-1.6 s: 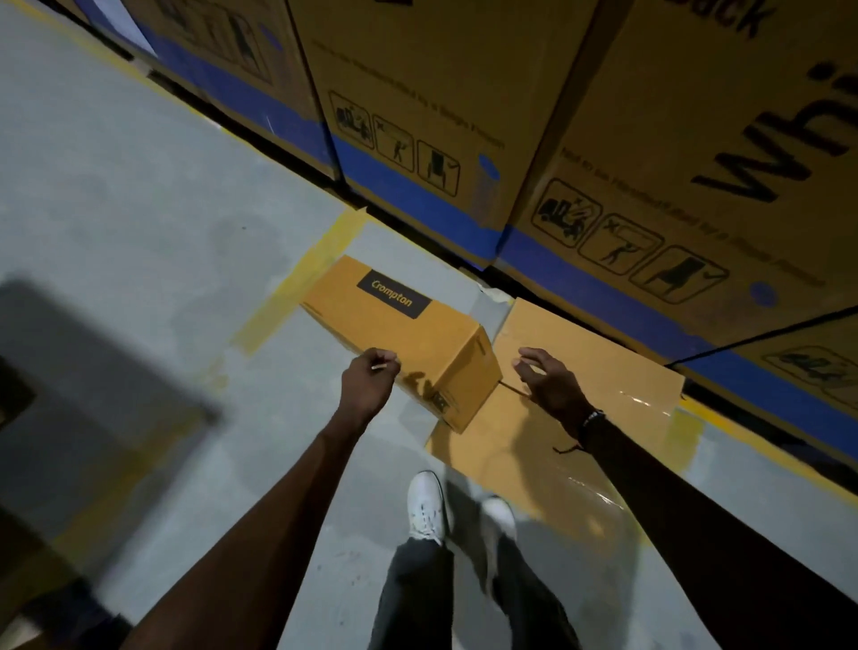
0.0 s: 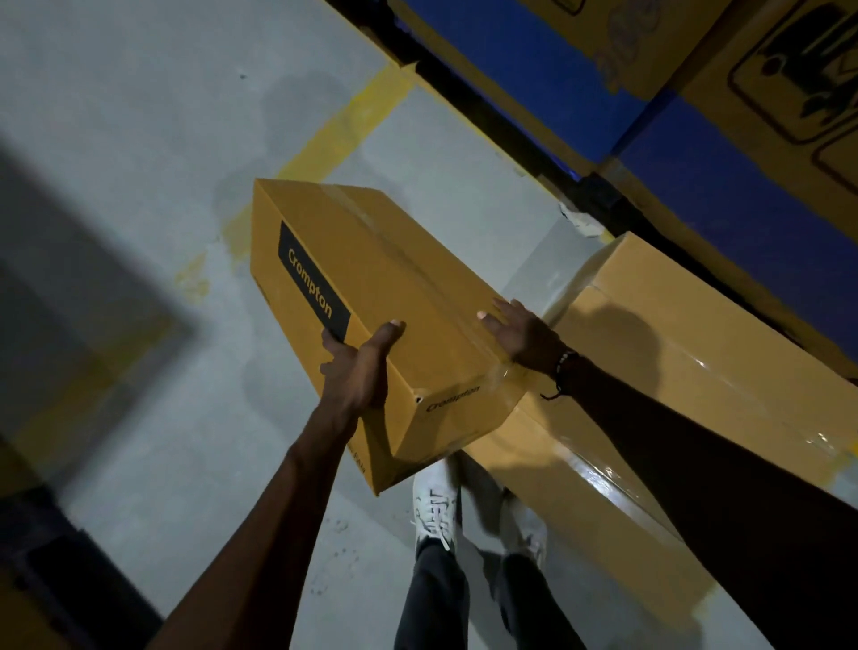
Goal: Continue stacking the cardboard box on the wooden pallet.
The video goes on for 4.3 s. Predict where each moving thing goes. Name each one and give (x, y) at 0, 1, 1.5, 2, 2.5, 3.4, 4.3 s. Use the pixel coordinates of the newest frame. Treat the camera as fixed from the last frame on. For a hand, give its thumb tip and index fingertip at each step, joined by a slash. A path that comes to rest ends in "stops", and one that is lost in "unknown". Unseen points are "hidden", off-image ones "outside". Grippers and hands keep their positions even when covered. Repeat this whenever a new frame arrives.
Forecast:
brown Crompton cardboard box: (389, 322) (331, 341) hidden hidden hidden hidden hidden
left hand: (402, 316)/(334, 321) (255, 393)/(238, 361) unknown
right hand: (478, 319)/(488, 306) (387, 286)/(407, 260) unknown

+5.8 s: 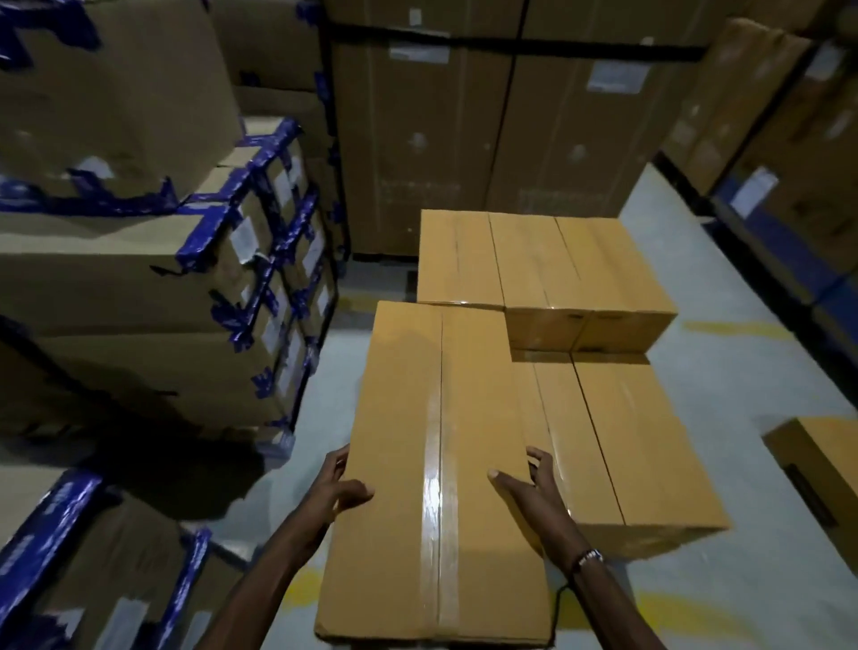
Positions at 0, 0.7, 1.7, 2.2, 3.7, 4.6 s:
brown Crompton cardboard box: (438, 456) (455, 429) (456, 440) (456, 426) (463, 406) (454, 399)
left hand: (370, 491)/(364, 452) (404, 434)/(398, 405) (423, 426)/(415, 403) (428, 434)/(412, 415) (414, 490)/(404, 454) (480, 410)/(474, 397)
right hand: (491, 476)/(520, 447) (492, 423)/(518, 398) (498, 415)/(520, 393) (504, 433)/(522, 425) (519, 483)/(530, 466) (619, 448)/(620, 439)

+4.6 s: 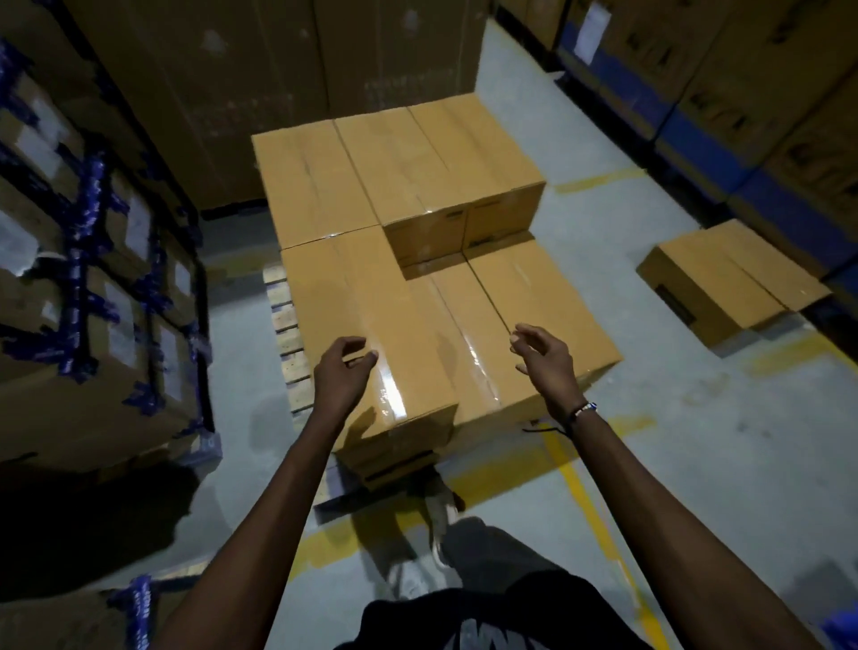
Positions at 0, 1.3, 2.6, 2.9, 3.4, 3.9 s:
left hand: (375, 351)/(366, 340) (841, 309)/(827, 308) outside outside (813, 219)/(800, 221) (741, 266)/(720, 265)
right hand: (516, 338)/(516, 327) outside outside outside outside (777, 255)/(769, 253)

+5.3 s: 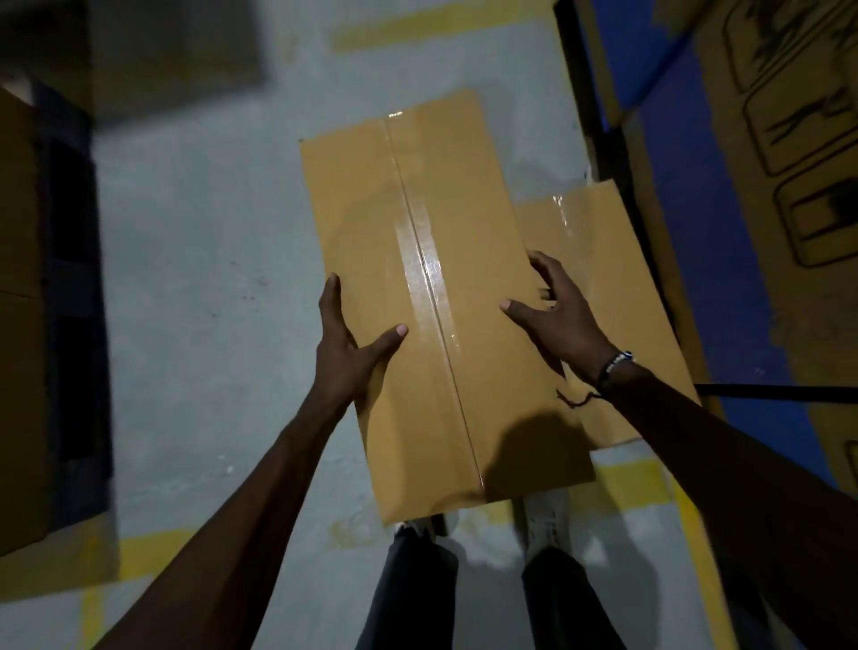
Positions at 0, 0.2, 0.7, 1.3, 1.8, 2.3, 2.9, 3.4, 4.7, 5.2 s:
brown Crompton cardboard box: (436, 302) (428, 291) hidden hidden hidden hidden hidden hidden outside outside
left hand: (406, 327)/(333, 276) (368, 317)/(239, 255) unknown
right hand: (506, 301)/(529, 253) (527, 262)/(553, 183) unknown

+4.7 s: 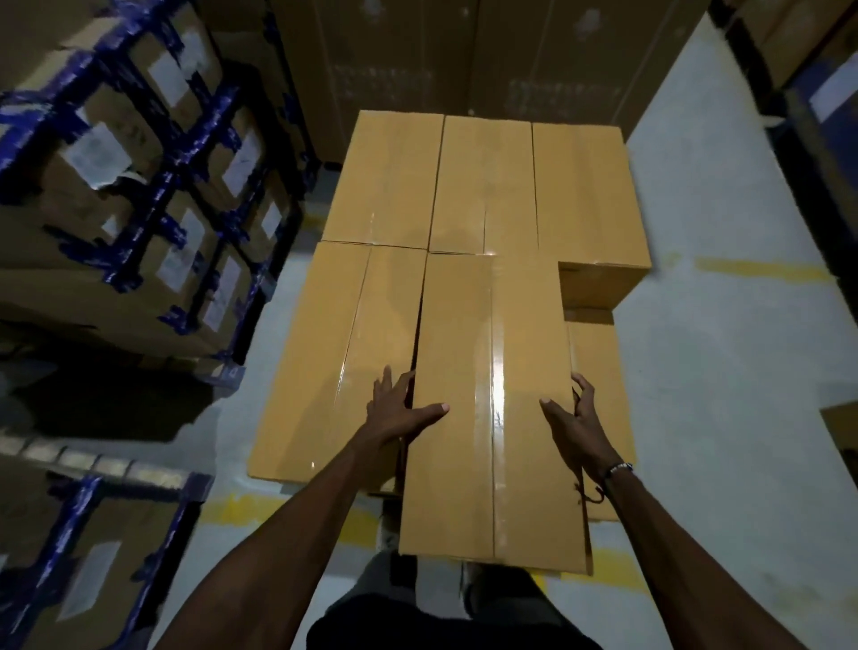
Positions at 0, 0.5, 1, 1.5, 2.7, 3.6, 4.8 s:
brown Crompton cardboard box: (493, 399) (477, 389) (478, 378) (480, 384) (476, 396) (477, 385) (552, 472)
left hand: (450, 406)/(411, 371) (435, 406)/(406, 371) (440, 404)/(409, 374) (440, 408)/(409, 377) (408, 524)/(406, 439) (401, 506)/(404, 438) (755, 556)/(741, 534)
right hand: (542, 400)/(570, 372) (525, 403)/(551, 381) (522, 402)/(544, 378) (520, 400)/(545, 378) (522, 503)/(550, 470) (522, 484)/(548, 451) outside

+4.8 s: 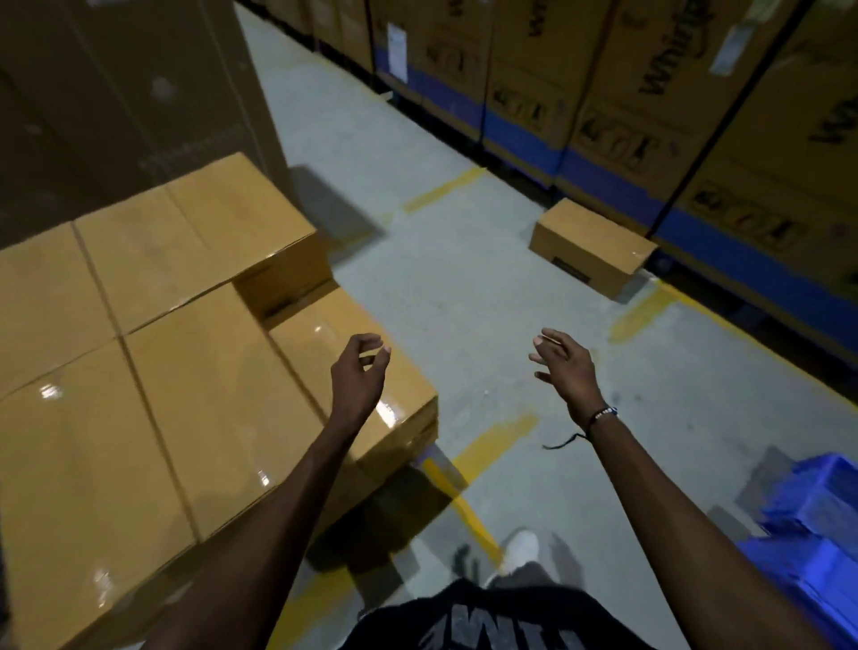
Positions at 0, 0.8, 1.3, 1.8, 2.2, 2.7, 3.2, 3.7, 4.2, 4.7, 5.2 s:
brown Crompton cardboard box: (591, 247) (591, 247) (591, 247) (591, 247) (591, 247) (591, 247) (582, 252) (579, 258) (571, 241) (572, 198) (595, 187)
left hand: (386, 347)/(381, 342) (603, 242)/(602, 237) (636, 164)/(633, 162) (652, 147)/(647, 147) (651, 152)/(643, 155) (619, 193)/(607, 195) (597, 232)/(580, 233) (598, 237)/(577, 238) (593, 218)/(568, 219) (608, 166)/(578, 174) (658, 136)/(637, 154)
right hand: (538, 341)/(540, 335) (753, 242)/(747, 242) (771, 153)/(768, 156) (741, 128)/(734, 130) (705, 124)/(698, 127) (651, 173)/(648, 174) (606, 219)/(603, 216) (603, 226)/(600, 217) (603, 206)/(597, 193) (615, 147)/(601, 131) (648, 107)/(620, 85)

